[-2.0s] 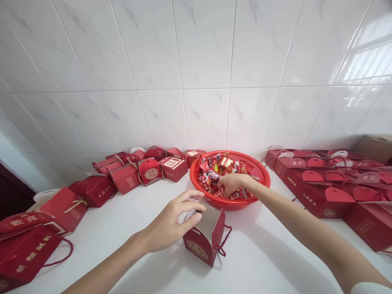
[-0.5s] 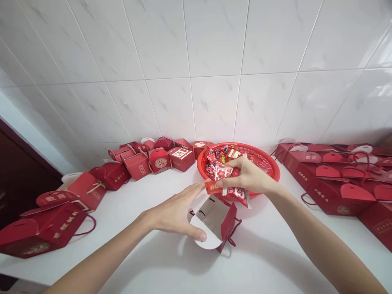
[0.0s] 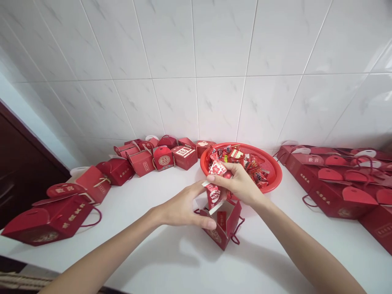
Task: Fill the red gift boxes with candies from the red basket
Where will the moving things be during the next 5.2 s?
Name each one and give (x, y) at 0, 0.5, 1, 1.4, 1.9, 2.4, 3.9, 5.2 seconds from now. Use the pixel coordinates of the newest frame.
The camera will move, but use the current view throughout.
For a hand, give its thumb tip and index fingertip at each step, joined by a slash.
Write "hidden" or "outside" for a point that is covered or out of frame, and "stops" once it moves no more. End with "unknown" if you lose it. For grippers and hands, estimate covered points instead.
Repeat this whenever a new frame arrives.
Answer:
dark red gift box with red cord handles: (222, 224) (222, 222) (222, 217) (221, 218) (221, 217) (222, 217) (214, 226) (219, 220)
handful of red and white wrapped candies: (217, 184) (222, 196) (223, 212) (221, 213) (221, 213) (221, 213) hidden hidden
left hand: (218, 229)/(223, 186) (216, 231)/(222, 192) (215, 236)/(216, 182) (217, 239)/(223, 184) (216, 238)/(218, 179) (217, 239)/(217, 179) (215, 223)/(221, 203) (212, 215)/(217, 172)
right hand: (206, 181)/(216, 184) (215, 191)/(234, 189) (220, 196)/(225, 201) (219, 181)/(220, 185) (222, 187)/(218, 189) (233, 209)/(234, 206) (237, 208)/(244, 211) (210, 199)/(209, 179)

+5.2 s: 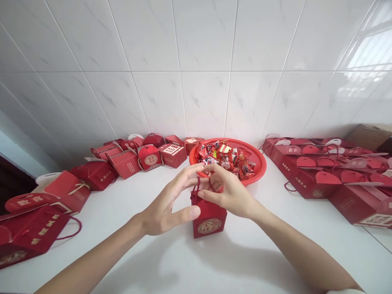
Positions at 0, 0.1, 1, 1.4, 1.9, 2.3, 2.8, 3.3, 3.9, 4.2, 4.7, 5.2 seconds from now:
dark red gift box with red cord handles: (209, 213) (206, 211) (337, 221) (345, 204) (341, 204) stops
red gift box with tan rope handles: (149, 158) (149, 158) (149, 158) (149, 158) (149, 158) (149, 158) (149, 158) (149, 158) (204, 206) (210, 216) (212, 219) (213, 219)
left hand: (201, 209)/(205, 167) (204, 213)/(207, 168) (202, 208)/(210, 179) (202, 204)/(210, 179) (202, 205)/(211, 181) (202, 203)/(210, 182) (156, 164)/(156, 159) (146, 159)/(150, 153) (185, 200)/(196, 214) (188, 213)/(199, 225) (203, 215)/(205, 217) (210, 244)/(209, 195)
right hand: (200, 194)/(198, 174) (201, 190)/(198, 173) (335, 173)/(337, 171) (350, 173)/(352, 172) (359, 173)/(360, 171) (340, 172)/(343, 172) (256, 184)/(253, 185) (252, 187)/(249, 190) (225, 200)/(214, 191) (206, 205)/(212, 212) (222, 224)/(217, 203) (224, 230)/(223, 201)

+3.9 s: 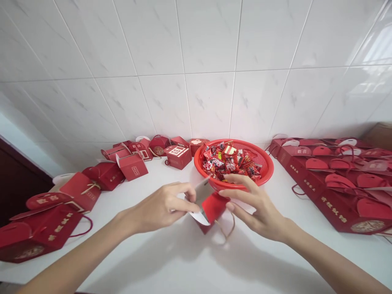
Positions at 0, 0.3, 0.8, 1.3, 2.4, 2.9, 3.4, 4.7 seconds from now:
red gift box with tan rope handles: (208, 210) (214, 220) (216, 223) (218, 223) (215, 226) (215, 218) (216, 217) (213, 214)
left hand: (190, 203)/(200, 218) (192, 216)/(203, 229) (208, 219)/(209, 221) (214, 248)/(214, 198) (220, 249)/(213, 204) (210, 242)/(208, 193) (212, 234)/(206, 189) (200, 202)/(201, 183)
right hand: (230, 204)/(219, 195) (211, 208)/(217, 215) (226, 228)/(221, 206) (229, 235)/(228, 204) (224, 257)/(223, 196) (220, 234)/(229, 197) (242, 178)/(249, 182) (223, 165)/(218, 155)

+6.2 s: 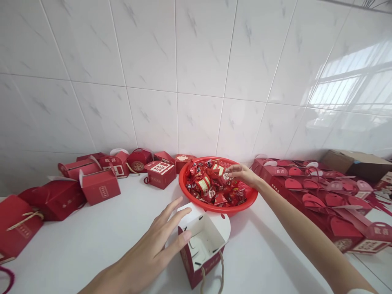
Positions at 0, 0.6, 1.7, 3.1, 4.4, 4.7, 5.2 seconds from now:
handful of red wrapped candies: hidden hidden hidden hidden (230, 197) (235, 190) (232, 201)
left hand: (186, 230)/(191, 208) (187, 231)/(193, 209) (184, 219)/(185, 230) (184, 218)/(186, 228) (184, 214)/(186, 220) (182, 215)/(185, 220) (187, 213)/(190, 218)
right hand: (227, 176)/(227, 174) (226, 167)/(229, 169) (238, 206)/(227, 193) (220, 173)/(221, 172) (228, 208)/(227, 203) (225, 190)/(229, 193) (217, 199)/(220, 204)

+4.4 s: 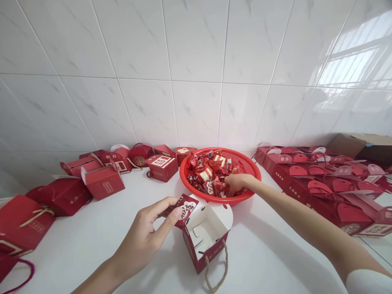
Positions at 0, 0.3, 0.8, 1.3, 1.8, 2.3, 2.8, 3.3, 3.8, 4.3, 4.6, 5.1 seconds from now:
red gift box with tan rope handles: (206, 235) (206, 235) (206, 235) (205, 240) (206, 240) (205, 240) (205, 246) (207, 251) (212, 264) (210, 265) (208, 260) (205, 249)
dark red candy packet with white label: (184, 210) (185, 209) (189, 208) (200, 247) hidden hidden hidden hidden hidden hidden hidden hidden
handful of red wrapped candies: (232, 187) (237, 181) (232, 193) (227, 208) (208, 227) (203, 246) (203, 246) (203, 246) hidden hidden hidden hidden
left hand: (183, 207)/(186, 213) (181, 209)/(185, 213) (186, 207)/(189, 211) (190, 220)/(197, 223) (187, 223)/(193, 215) (186, 226)/(193, 216) (180, 261)/(201, 222) (186, 278)/(209, 237) (202, 284)/(216, 261) (201, 268)/(210, 241) (205, 266)/(207, 244) (199, 250)/(202, 231)
right hand: (230, 198)/(229, 193) (226, 181)/(230, 184) (216, 191)/(220, 196) (200, 201)/(209, 208) (183, 193)/(191, 202) (206, 200)/(210, 203) (226, 246)/(227, 223) (226, 239)/(230, 213) (224, 255)/(226, 223) (228, 251)/(217, 247) (235, 231)/(228, 228) (223, 235)/(225, 242)

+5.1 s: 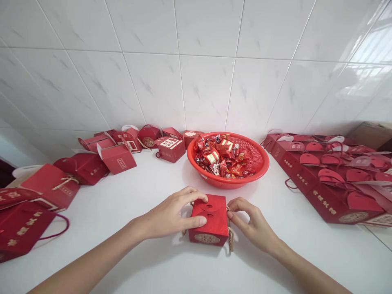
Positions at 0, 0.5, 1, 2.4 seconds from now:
red gift box with tan rope handles: (209, 220) (208, 220) (206, 225) (200, 222)
left hand: (204, 220)/(207, 205) (206, 221)/(208, 204) (201, 212)/(209, 201) (191, 199)/(205, 191)
right hand: (227, 210)/(228, 216) (252, 214)/(247, 213) (220, 199)/(219, 195) (206, 196)/(199, 201)

